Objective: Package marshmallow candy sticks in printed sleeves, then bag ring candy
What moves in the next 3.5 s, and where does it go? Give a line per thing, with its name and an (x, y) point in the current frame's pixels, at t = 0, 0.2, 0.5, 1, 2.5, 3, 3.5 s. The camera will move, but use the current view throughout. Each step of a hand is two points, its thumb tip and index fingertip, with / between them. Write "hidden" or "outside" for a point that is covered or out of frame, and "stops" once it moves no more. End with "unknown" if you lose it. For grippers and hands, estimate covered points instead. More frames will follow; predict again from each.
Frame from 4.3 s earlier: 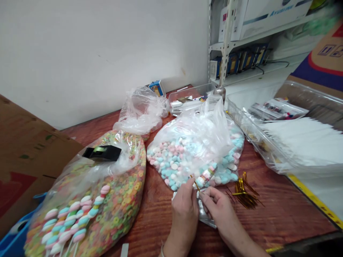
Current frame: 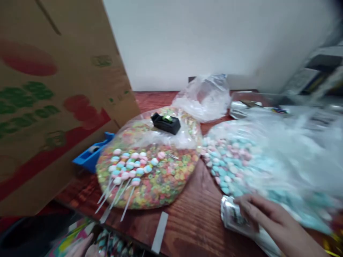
printed clear candy sleeve: hidden (258, 219) (269, 221) (266, 218) (274, 227) (257, 201) (292, 191)
right hand: (243, 207)/(240, 221) (275, 206)/(267, 205) (299, 228)/(286, 220) (330, 241)/(310, 228) (304, 237)/(284, 228) (285, 207)/(280, 219) (321, 195)/(298, 193)

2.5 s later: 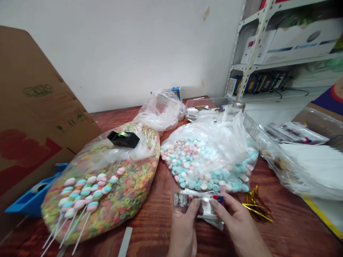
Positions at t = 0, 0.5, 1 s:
printed clear candy sleeve: (198, 203) (197, 188) (211, 172)
left hand: (199, 199)/(195, 195) (191, 188)/(190, 196) (207, 195)/(203, 190)
right hand: (212, 202)/(207, 202) (210, 185)/(213, 196) (222, 168)/(215, 172)

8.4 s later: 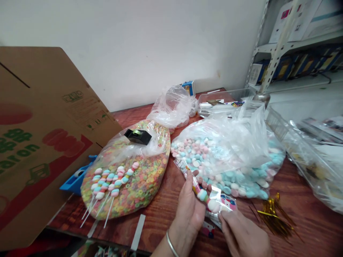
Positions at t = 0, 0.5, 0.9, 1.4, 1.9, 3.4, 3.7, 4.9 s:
printed clear candy sleeve: (199, 188) (200, 186) (202, 185) (202, 179) (204, 176) (199, 179) (210, 182) (234, 189)
marshmallow candy stick: (205, 197) (204, 192) (204, 187) (203, 181) (204, 177) (199, 179) (210, 182) (234, 189)
left hand: (190, 171)/(196, 172) (189, 169)/(195, 174) (198, 174)/(202, 174) (210, 181)/(215, 181) (216, 183)/(217, 176) (208, 193)/(205, 191) (220, 200)/(220, 201) (216, 196)/(223, 198)
right hand: (223, 224)/(218, 219) (219, 217)/(217, 226) (217, 210)/(214, 212) (220, 207)/(213, 202) (218, 201)/(208, 195) (253, 224)/(258, 233) (260, 223)/(258, 231) (222, 200)/(224, 212)

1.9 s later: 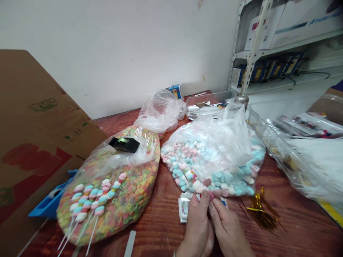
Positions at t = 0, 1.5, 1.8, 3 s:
printed clear candy sleeve: (194, 181) (189, 185) (200, 187) (224, 191)
marshmallow candy stick: (195, 182) (189, 185) (200, 187) (224, 191)
left hand: (206, 188)/(207, 180) (199, 199)/(196, 197) (211, 205)/(211, 206) (208, 201)/(214, 202)
right hand: (210, 206)/(200, 201) (244, 223)/(250, 231) (250, 221)/(249, 230) (212, 205)/(216, 217)

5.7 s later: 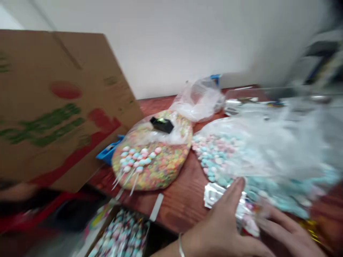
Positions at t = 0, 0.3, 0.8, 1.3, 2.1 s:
printed clear candy sleeve: (248, 218) (173, 211) hidden hidden hidden
marshmallow candy stick: (248, 220) (173, 211) hidden hidden hidden
gold twist tie: (256, 209) (181, 203) hidden hidden hidden
printed clear candy sleeve: hidden hidden (226, 198) (222, 197) (220, 185)
left hand: outside/(244, 182) (172, 206)/(177, 194) unknown

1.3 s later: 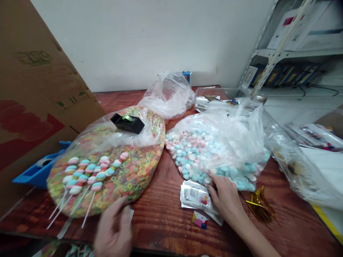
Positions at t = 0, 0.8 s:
printed clear candy sleeve: (197, 196) (195, 186)
left hand: (130, 209)/(125, 198) (195, 180)/(191, 175)
right hand: (210, 183)/(207, 176) (206, 189)/(205, 192)

